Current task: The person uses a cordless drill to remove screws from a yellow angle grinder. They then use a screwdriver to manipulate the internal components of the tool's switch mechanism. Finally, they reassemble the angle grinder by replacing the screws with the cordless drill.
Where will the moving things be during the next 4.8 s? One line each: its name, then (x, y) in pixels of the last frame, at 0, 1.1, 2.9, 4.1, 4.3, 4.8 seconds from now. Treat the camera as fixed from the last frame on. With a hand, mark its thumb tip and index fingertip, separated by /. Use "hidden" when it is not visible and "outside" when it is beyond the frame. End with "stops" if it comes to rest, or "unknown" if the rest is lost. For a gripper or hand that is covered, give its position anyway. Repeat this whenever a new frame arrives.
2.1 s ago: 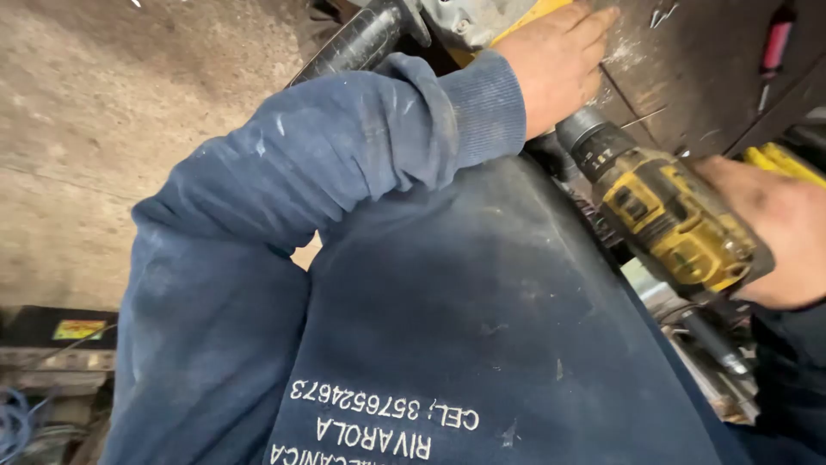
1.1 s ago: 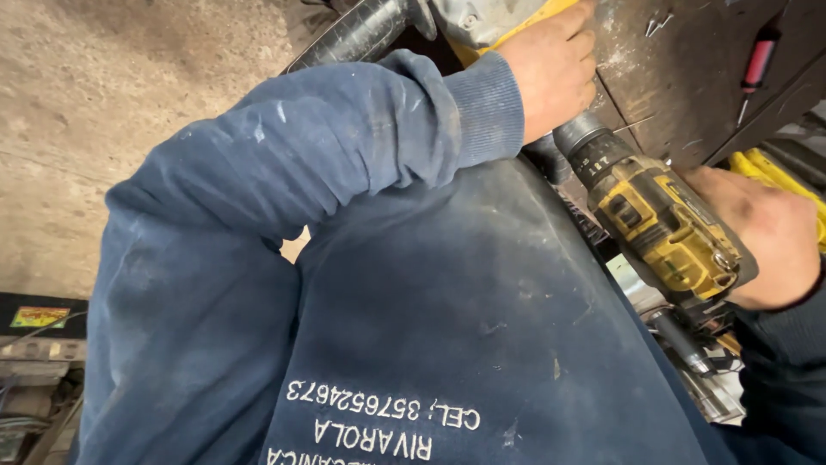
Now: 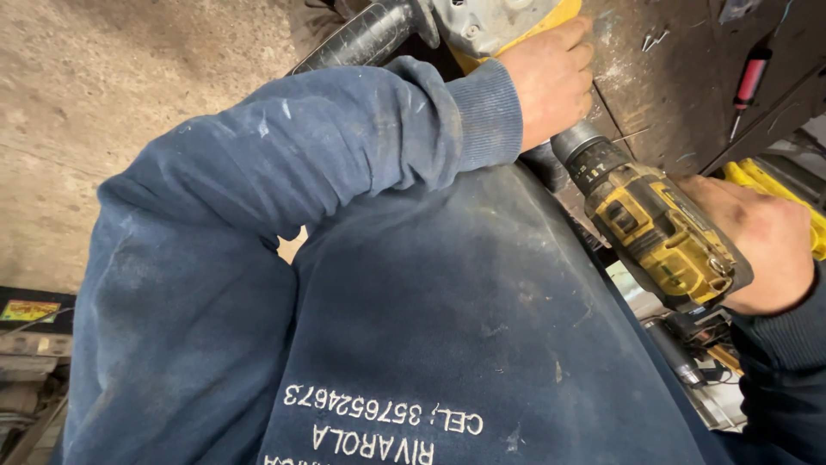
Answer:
yellow and black cordless drill: (669, 232) (670, 230) hidden hidden (687, 265) (662, 259)
yellow angle grinder: (523, 28) (522, 31) (574, 85) (590, 82) (595, 95) (586, 107)
left hand: (550, 100)/(553, 88) (552, 102)/(551, 89) (543, 150)/(559, 139) (553, 154)/(557, 143) (563, 156)/(575, 144) (566, 151)/(582, 142)
right hand: (664, 232)/(672, 189) (666, 217)/(680, 186) (675, 234)/(685, 230) unknown

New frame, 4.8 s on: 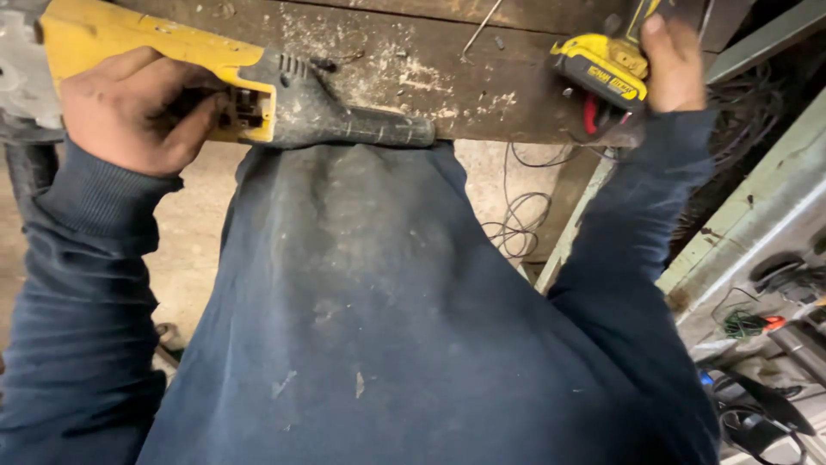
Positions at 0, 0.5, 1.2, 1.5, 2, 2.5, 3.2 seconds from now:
yellow and black cordless drill: (617, 54) (458, 24) stops
yellow angle grinder: (148, 62) (160, 69) (123, 61) (129, 55) (125, 69) stops
small carbon brush with wire terminal: hidden hidden hidden hidden (219, 149) (218, 161) (195, 176)
left hand: (207, 102)/(202, 84) (202, 134)/(206, 115) (189, 121)/(184, 105) (175, 127)/(163, 107) (212, 171)/(182, 136) (206, 183)/(188, 165) (210, 184)/(195, 168)
right hand: (656, 30)/(649, 39) (482, 47)/(489, 26) (349, 44)/(342, 20) (333, 58)/(331, 31) (246, 147)/(233, 133) (225, 163)/(234, 159) (201, 176)/(220, 161)

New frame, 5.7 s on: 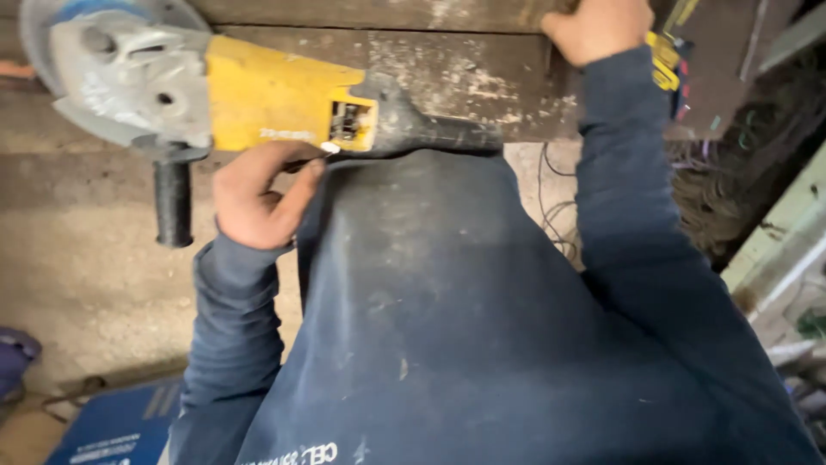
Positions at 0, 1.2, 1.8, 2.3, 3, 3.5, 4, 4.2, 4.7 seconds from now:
thin metal pick screwdriver: hidden (331, 118) (328, 144) (339, 155) (363, 136) (358, 135) (367, 130) (369, 129) (374, 129)
small carbon brush with wire terminal: (323, 150) (285, 187) (311, 166) (313, 161) (336, 159) (329, 161) hidden hidden hidden
left hand: (310, 163)/(309, 153) (295, 189)/(290, 173) (308, 177)/(304, 165) (299, 174)/(299, 164) (335, 178)/(330, 165) (325, 179)/(322, 168) (335, 173)/(331, 160) (332, 171)/(331, 152) (331, 175)/(336, 148)

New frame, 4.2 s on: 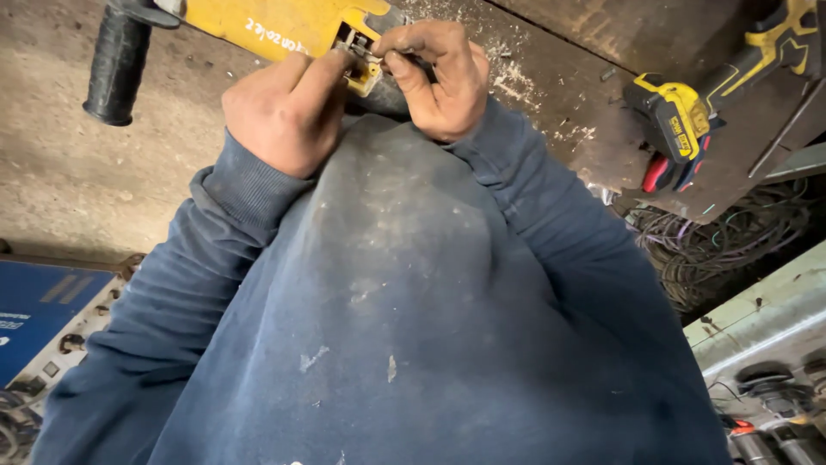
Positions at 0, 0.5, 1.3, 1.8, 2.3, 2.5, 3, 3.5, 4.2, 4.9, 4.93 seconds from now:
left hand: (336, 92)/(341, 69) (334, 96)/(349, 67) (343, 84)/(350, 70) (354, 81)/(343, 87) (345, 75)/(340, 82) (352, 74)/(356, 66) (362, 77)/(372, 55) (354, 68)/(373, 52) (327, 69)/(340, 56) (334, 69)/(366, 52) (337, 69)/(367, 51)

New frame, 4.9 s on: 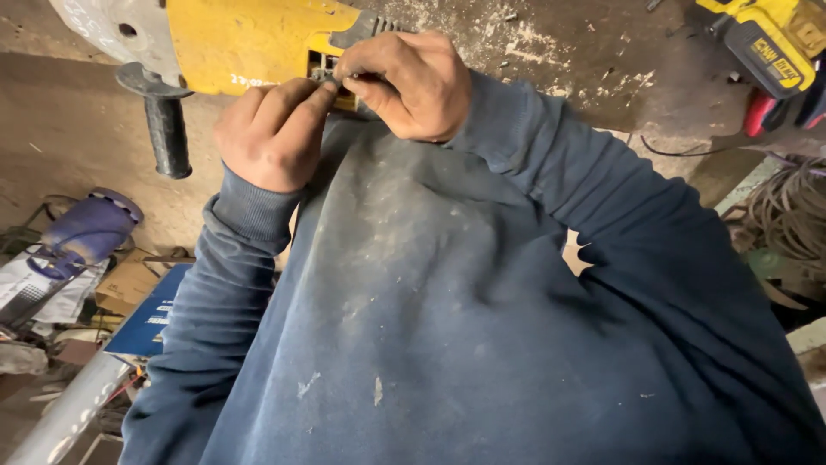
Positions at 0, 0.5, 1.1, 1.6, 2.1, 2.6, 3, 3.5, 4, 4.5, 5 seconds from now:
thin metal pick screwdriver: (351, 76) (352, 72) (366, 79) (356, 68) (344, 58) (331, 47) (326, 45) (357, 54) (342, 61) (344, 57) (343, 54)
left hand: (312, 107)/(331, 83) (320, 96)/(333, 74) (330, 99)/(344, 75) (332, 108)/(352, 93) (329, 100)/(346, 103) (301, 88)/(322, 78) (301, 82)/(305, 77) (305, 90)/(300, 83) (289, 91)/(307, 78) (297, 85)/(298, 78) (293, 90)/(300, 81)
right hand: (351, 80)/(353, 64) (353, 80)/(355, 61) (366, 80)/(370, 66) (369, 79)/(374, 73) (372, 82)/(362, 80) (356, 74)/(353, 59) (328, 51)/(340, 33) (354, 66)/(362, 51) (356, 80)/(350, 57) (352, 74)/(348, 66) (345, 59)/(349, 51)

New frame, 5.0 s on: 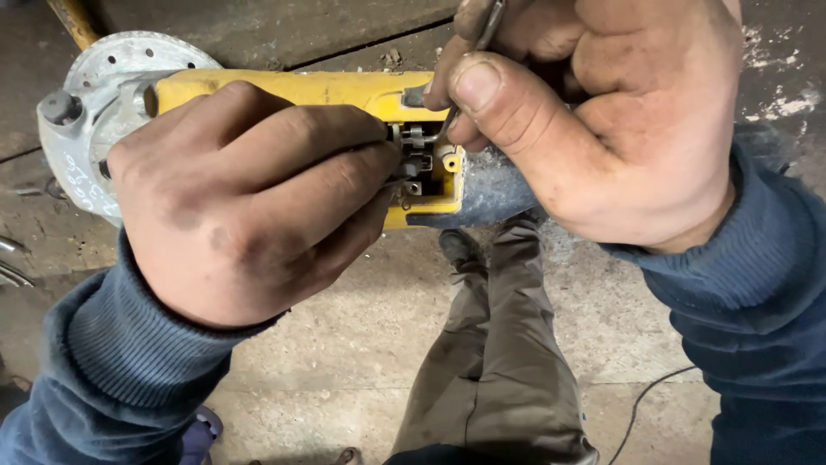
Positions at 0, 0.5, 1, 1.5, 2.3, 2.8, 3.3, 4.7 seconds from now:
thin metal pick screwdriver: (475, 62) (476, 54) (465, 46) (465, 49) (479, 58) (477, 61) (481, 61) (505, 113)
small carbon brush with wire terminal: (404, 169) (423, 162) hidden hidden hidden hidden hidden (387, 143)
left hand: (376, 178)/(388, 149) (386, 189)/(403, 163) (360, 191)/(385, 159) (360, 190)/(395, 154) (389, 202)/(410, 166) (402, 218)/(414, 182) (397, 215)/(414, 174) (369, 195)/(386, 146)
right hand: (483, 68)/(486, 57) (481, 52)/(479, 23) (481, 64)/(477, 39) (478, 64)/(482, 93) (507, 79)/(508, 73) (485, 87)/(490, 49) (482, 80)/(486, 43) (492, 126)/(489, 132)

